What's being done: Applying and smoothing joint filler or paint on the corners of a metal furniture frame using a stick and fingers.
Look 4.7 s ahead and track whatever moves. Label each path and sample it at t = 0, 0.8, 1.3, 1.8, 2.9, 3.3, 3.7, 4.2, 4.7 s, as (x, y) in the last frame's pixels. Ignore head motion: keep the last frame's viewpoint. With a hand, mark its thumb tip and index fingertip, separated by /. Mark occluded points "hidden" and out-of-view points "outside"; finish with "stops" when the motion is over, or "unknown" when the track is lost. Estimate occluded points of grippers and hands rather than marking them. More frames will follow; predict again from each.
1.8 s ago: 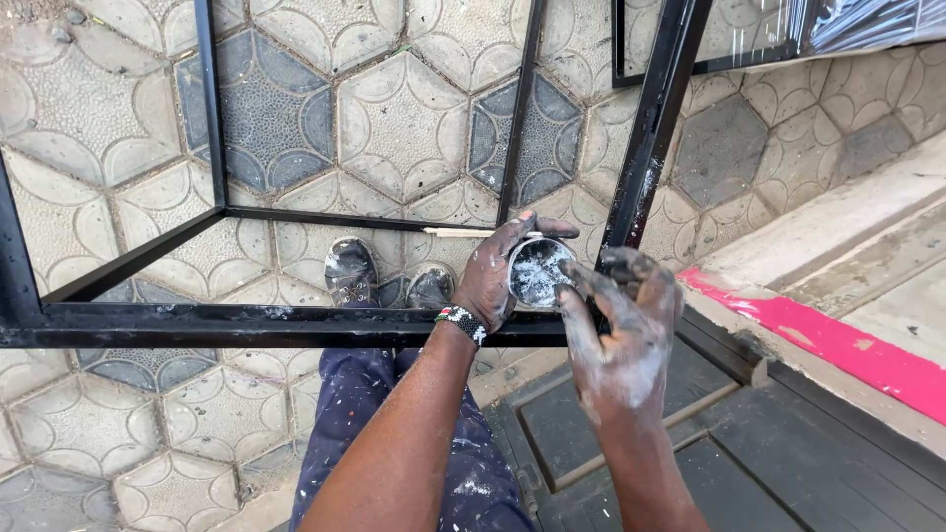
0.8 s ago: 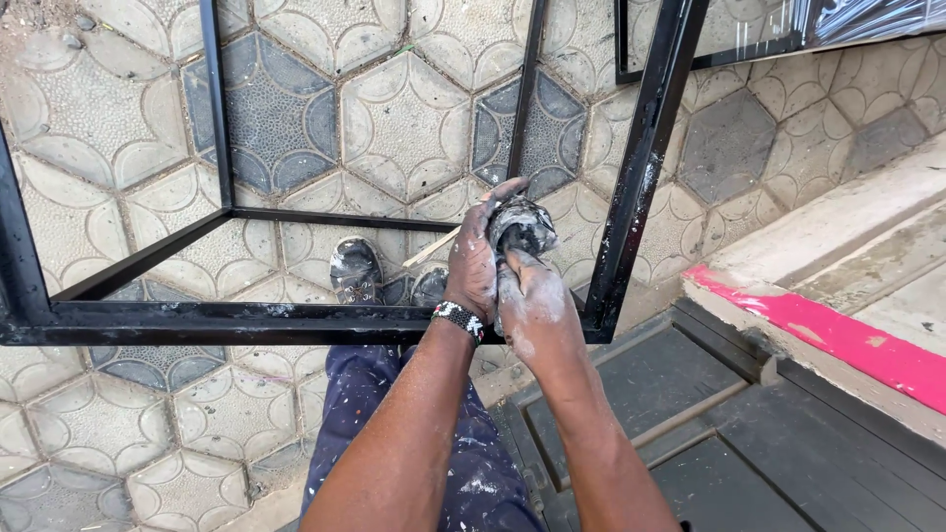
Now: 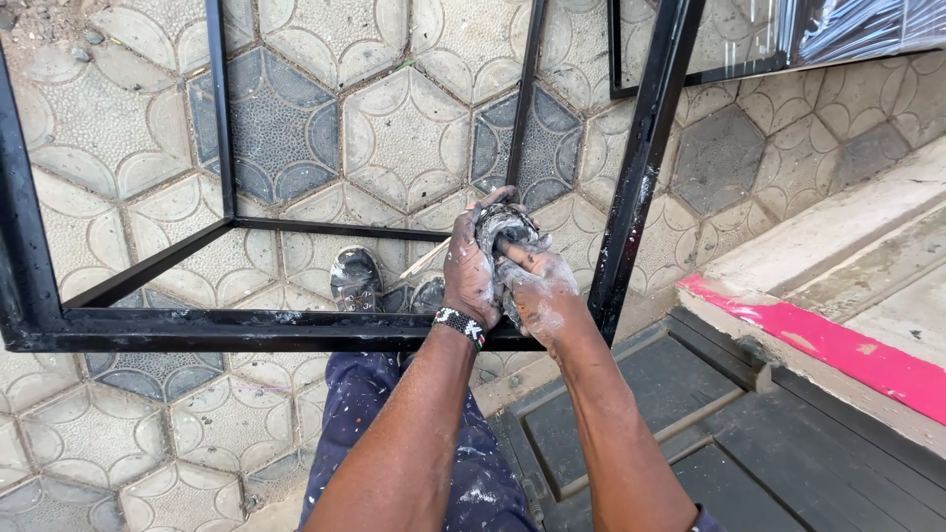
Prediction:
small filler-smeared cup: (507, 233) (510, 238) (511, 241) (509, 249) (529, 230) (571, 169) (559, 158) (541, 155) (561, 153)
thin wooden stick: (433, 253) (428, 257) (435, 257) (439, 256) (457, 258) (498, 191) (479, 189) (463, 179) (482, 171)
left hand: (481, 204)/(512, 189) (510, 228)/(520, 190) (487, 208)/(521, 196) (485, 213)/(528, 210) (492, 230)/(496, 207) (585, 172)/(555, 138) (513, 139)/(542, 143) (496, 130)/(532, 109) (522, 131)/(554, 108)
right hand: (492, 269)/(490, 249) (528, 257)/(536, 253) (541, 245)/(547, 246) (537, 262)/(539, 247) (577, 192)/(595, 212) (607, 173)/(586, 172) (572, 149)/(565, 144) (565, 163)/(559, 148) (583, 167)/(575, 161)

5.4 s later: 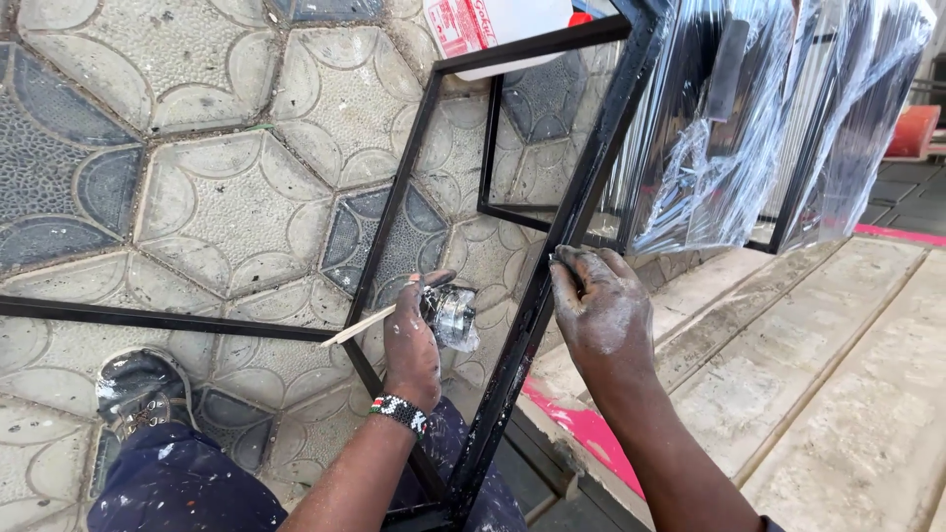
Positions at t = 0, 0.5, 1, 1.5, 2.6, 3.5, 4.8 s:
thin wooden stick: (365, 322) (352, 324) (357, 320) (355, 320) (358, 324) (362, 330) (349, 308)
left hand: (418, 301)/(433, 295) (389, 283)/(417, 280) (402, 283)/(429, 290) (409, 279)/(446, 264) (419, 288)/(431, 279) (409, 293)/(416, 280) (416, 245)/(421, 265)
right hand: (554, 265)/(560, 251) (526, 362)/(538, 303) (533, 328)/(538, 313) (533, 307)/(542, 295) (535, 324)/(541, 268) (547, 346)/(547, 337) (565, 260)/(564, 234)

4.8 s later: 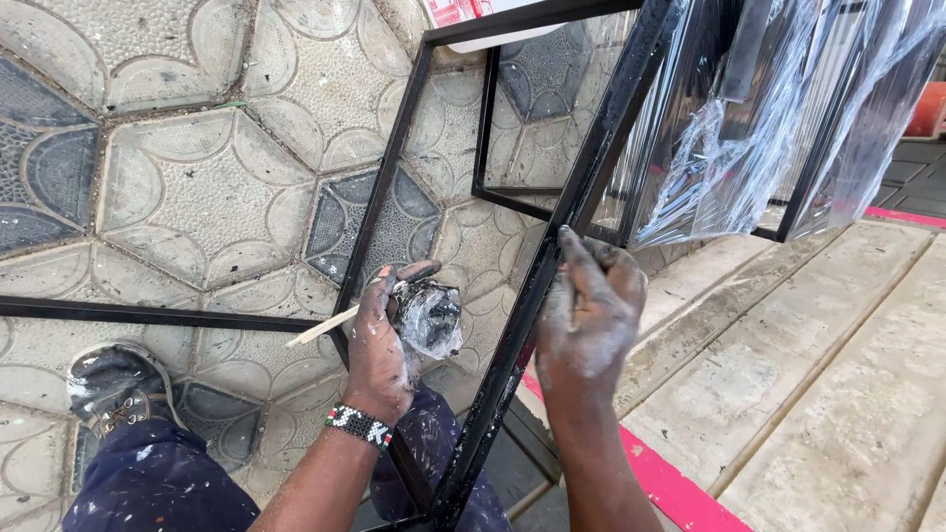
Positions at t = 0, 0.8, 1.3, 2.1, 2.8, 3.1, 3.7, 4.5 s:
small filler-smeared cup: (429, 318) (419, 314) (399, 324) (371, 345) (403, 326) (424, 319) (440, 312) (438, 314)
thin wooden stick: (328, 324) (324, 326) (299, 327) (266, 313) (294, 316) (315, 312) (335, 304) (335, 301)
left hand: (401, 254)/(408, 272) (377, 272)/(416, 263) (368, 432)/(360, 267) (314, 301)/(390, 293) (365, 268)/(421, 272) (392, 273)/(422, 266) (405, 275)/(416, 297) (421, 244)/(439, 267)
right hand: (566, 270)/(565, 241) (529, 343)/(537, 277) (473, 336)/(470, 307) (380, 369)/(380, 362) (411, 336)/(413, 322) (539, 298)/(536, 291) (585, 190)/(590, 168) (560, 264)/(559, 224)

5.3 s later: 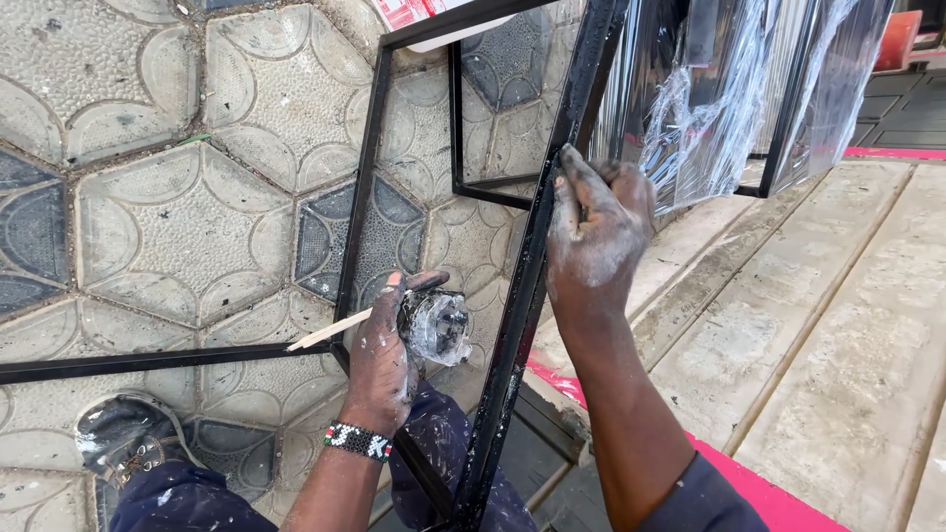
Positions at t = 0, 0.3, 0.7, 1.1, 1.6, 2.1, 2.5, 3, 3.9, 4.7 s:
small filler-smeared cup: (436, 327) (442, 331) (441, 326) (441, 330) (408, 346) (502, 336) (469, 319) (452, 337) outside hidden
thin wooden stick: (334, 328) (342, 334) (345, 329) (349, 331) (313, 359) (392, 360) (359, 340) (338, 368) hidden hidden
left hand: (406, 266)/(429, 274) (405, 288)/(427, 300) (400, 281)/(429, 273) (397, 291)/(418, 279) (357, 309)/(403, 291) (494, 461)/(431, 285) (410, 279)/(449, 256) (388, 303)/(435, 274) unknown
right hand: (565, 178)/(570, 150) (535, 261)/(547, 205) (536, 298)/(536, 259) (543, 247)/(560, 161) (512, 390)/(510, 313) (558, 216)/(581, 201) (586, 119)/(632, 105) (559, 126)/(588, 116) outside unknown

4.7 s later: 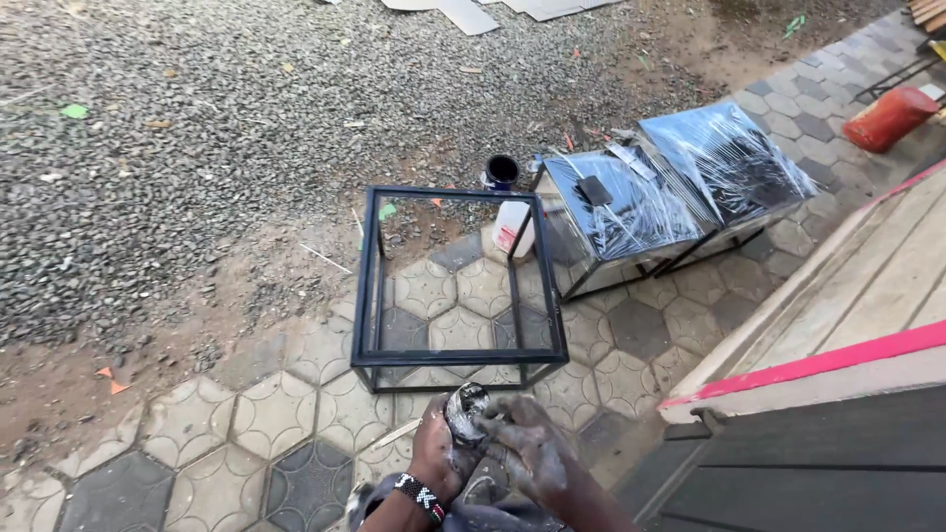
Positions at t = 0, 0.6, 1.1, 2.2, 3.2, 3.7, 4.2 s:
small filler-smeared cup: (469, 414) (157, 525) (163, 425) (189, 98) outside outside outside
thin wooden stick: (399, 432) outside (64, 448) (133, 83) outside outside outside
left hand: (446, 398)/(484, 403) (119, 502)/(164, 501) (134, 437)/(141, 416) (198, 118)/(196, 88) outside outside outside
right hand: (483, 459)/(470, 418) outside (123, 455)/(88, 414) (198, 92)/(216, 63) outside outside outside

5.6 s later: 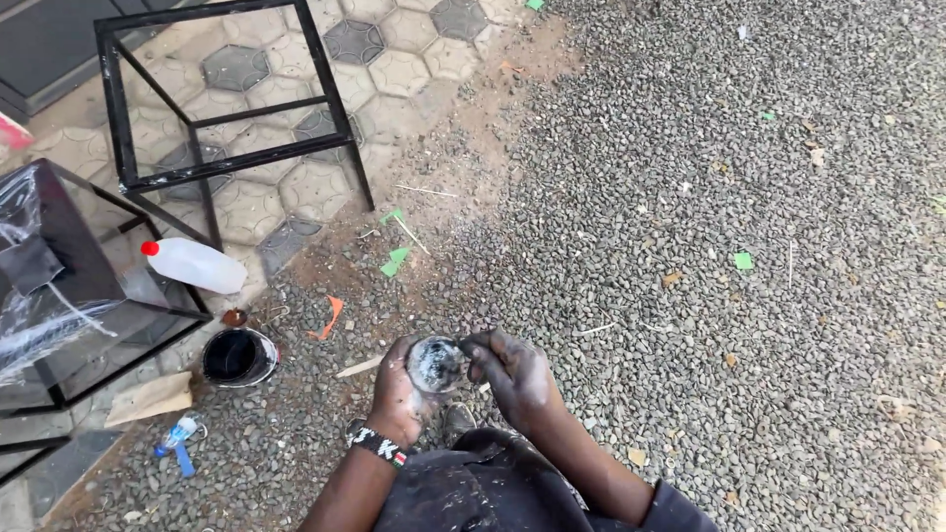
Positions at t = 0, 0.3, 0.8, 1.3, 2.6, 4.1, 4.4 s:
small filler-smeared cup: (436, 365) (429, 368) (443, 368) (448, 376) (438, 446) (177, 368) (205, 342)
thin wooden stick: (364, 365) (358, 383) (373, 384) (376, 387) hidden (169, 352) (202, 332)
left hand: (415, 332)/(436, 340) (406, 341)/(424, 345) (418, 343)/(438, 348) (424, 348)/(441, 350) (405, 402)/(433, 370) (210, 436)/(213, 430) (240, 376)/(251, 373)
right hand: (477, 354)/(466, 352) (468, 362)/(468, 348) (500, 370)/(496, 373) (485, 388)/(490, 381) (414, 411)/(402, 394) (184, 360)/(182, 365) (206, 337)/(210, 331)

